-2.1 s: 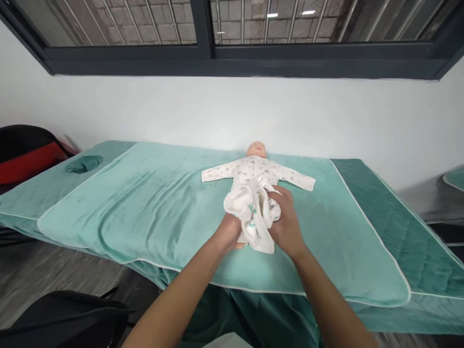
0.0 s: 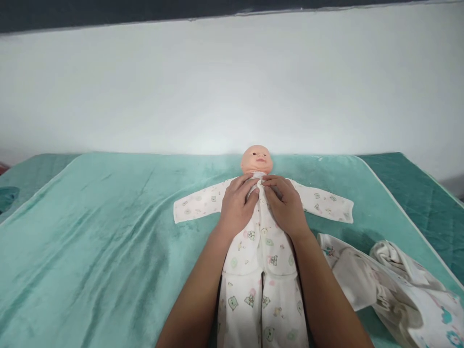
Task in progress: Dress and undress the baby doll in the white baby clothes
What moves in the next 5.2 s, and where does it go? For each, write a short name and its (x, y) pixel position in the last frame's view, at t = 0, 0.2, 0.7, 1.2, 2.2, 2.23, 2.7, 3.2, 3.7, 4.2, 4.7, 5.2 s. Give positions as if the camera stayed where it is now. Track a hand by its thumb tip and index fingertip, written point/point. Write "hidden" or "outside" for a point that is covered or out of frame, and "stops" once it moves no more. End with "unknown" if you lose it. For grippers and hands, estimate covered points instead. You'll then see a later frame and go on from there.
white patterned baby shirt: (260, 218) (261, 218) (262, 221) (261, 241) (263, 238) (263, 239) (263, 240) (261, 238) (261, 241) stops
left hand: (257, 189)/(261, 180) (257, 189)/(263, 180) (259, 190)/(267, 185) (261, 209)/(266, 201) (260, 208)/(263, 200) (260, 208)/(263, 200) (261, 208)/(263, 200) (259, 209)/(263, 204) (260, 211)/(269, 210) (256, 215)/(260, 216) (267, 230)/(268, 226) (266, 234)/(260, 234)
right hand: (268, 187)/(263, 187) (269, 189)/(263, 183) (271, 188)/(264, 182) (270, 209)/(267, 198) (274, 210)/(264, 207) (274, 210)/(263, 208) (268, 213)/(258, 207) (268, 214)/(262, 211) (273, 210)/(272, 213) (259, 234)/(267, 226) (270, 222)/(272, 230) (267, 232)/(268, 233)

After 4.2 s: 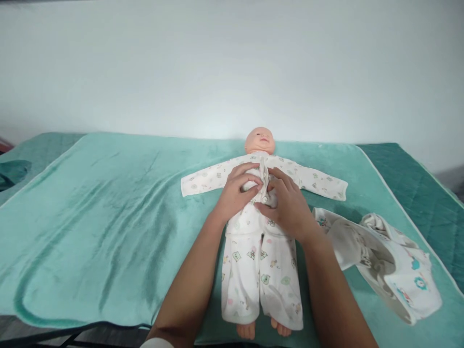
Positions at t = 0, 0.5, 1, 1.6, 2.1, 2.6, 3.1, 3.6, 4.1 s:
white patterned baby shirt: (262, 194) (264, 194) (264, 193) (263, 194) (263, 194) (298, 188) (299, 185) (298, 187) (287, 181)
left hand: (258, 185)/(262, 186) (267, 197)/(269, 194) (266, 201)/(261, 201) (262, 200)/(264, 202) (267, 200)/(263, 202) (210, 164)/(211, 165) (237, 170)/(234, 173) (225, 168)/(227, 170) (226, 169)/(230, 161)
right hand: (259, 203)/(267, 194) (270, 189)/(272, 197) (267, 199)/(268, 200) (267, 200)/(266, 202) (264, 198)/(268, 201) (327, 172)/(324, 174) (327, 194)/(329, 194) (327, 212)/(333, 206) (286, 165)/(291, 155)

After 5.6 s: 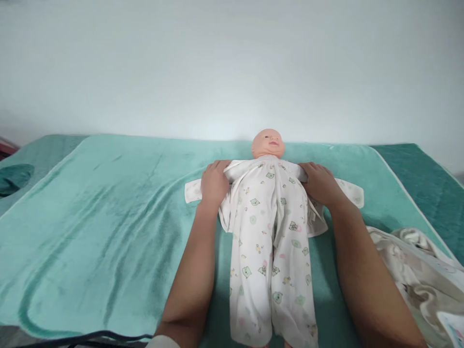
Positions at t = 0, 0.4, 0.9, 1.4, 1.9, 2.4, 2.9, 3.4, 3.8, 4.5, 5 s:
baby doll: (269, 201) (269, 201) (269, 201) (271, 200) (272, 200) (286, 200) (278, 206) (275, 200) (275, 200) (263, 191) (257, 186)
white patterned baby shirt: (312, 205) (310, 205) (313, 206) (310, 189) (310, 187) (241, 210) (236, 215) (233, 214) (327, 211) stops
left hand: (220, 176)/(232, 163) (235, 178)/(249, 160) (229, 181)/(237, 168) (232, 179)/(236, 170) (230, 183)/(233, 173) (221, 185)/(221, 182) (231, 183)/(229, 172) (221, 185)/(218, 178) (224, 190)/(225, 175) (307, 178)/(305, 176) (305, 181)/(306, 178)
right hand: (300, 180)/(297, 169) (297, 175)/(288, 164) (302, 181)/(295, 166) (237, 177)/(235, 173) (239, 179)/(237, 172) (260, 170)/(256, 164) (246, 177)/(244, 168) (303, 172)/(299, 167) (320, 173)/(316, 170) (320, 174)/(312, 173) (322, 173)/(315, 177)

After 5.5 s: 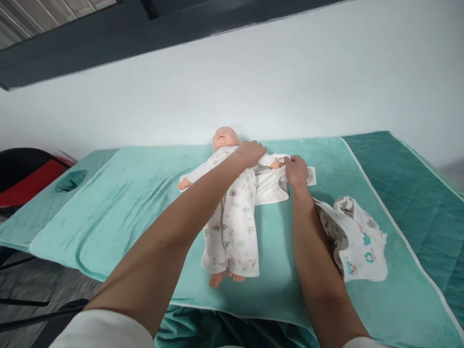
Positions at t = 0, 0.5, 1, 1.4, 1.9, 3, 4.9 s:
left hand: (254, 158)/(261, 156) (256, 157)/(263, 151) (241, 158)/(241, 154) (215, 166)/(216, 161) (219, 170)/(216, 170) (219, 174)/(222, 174) (214, 194)/(211, 186)
right hand: (288, 159)/(284, 163) (304, 162)/(308, 147) (266, 165)/(267, 155) (248, 168)/(248, 159) (239, 172)/(241, 159) (228, 183)/(237, 175) (242, 194)/(247, 186)

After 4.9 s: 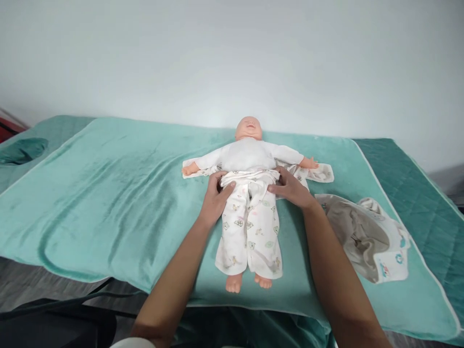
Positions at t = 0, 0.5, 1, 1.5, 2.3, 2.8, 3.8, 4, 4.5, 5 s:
baby doll: (249, 168) (251, 157) stops
white patterned baby pants: (249, 222) (248, 206) (249, 206) (249, 212) (248, 212) (249, 218) (246, 229) (246, 239) (240, 288) outside
left hand: (234, 184)/(228, 175) (236, 163)/(232, 160) (239, 168)/(235, 171) (237, 179)/(233, 185) (236, 174)/(231, 181) (236, 197)/(226, 207) (236, 229)/(222, 235) (236, 250)/(224, 249) (229, 309)/(227, 290) outside/(208, 274)
right hand: (267, 187)/(268, 178) (266, 174)/(272, 166) (271, 171)/(277, 172) (273, 175)/(277, 178) (256, 205)/(267, 195) (273, 199)/(273, 198) (249, 257)/(263, 230) (251, 264)/(266, 243) (259, 317)/(257, 275) unknown

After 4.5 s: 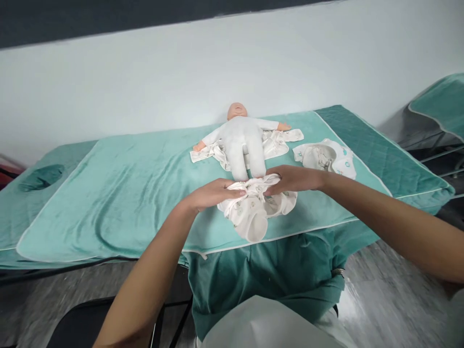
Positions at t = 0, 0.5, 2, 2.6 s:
white patterned baby pants: (254, 205) (253, 182) (206, 128) (202, 161)
left hand: (248, 193)/(245, 198) (232, 158)/(233, 152) unknown
right hand: (266, 195)/(261, 188) (247, 127)/(262, 145) (207, 41)/(230, 86) (229, 140)/(235, 140)

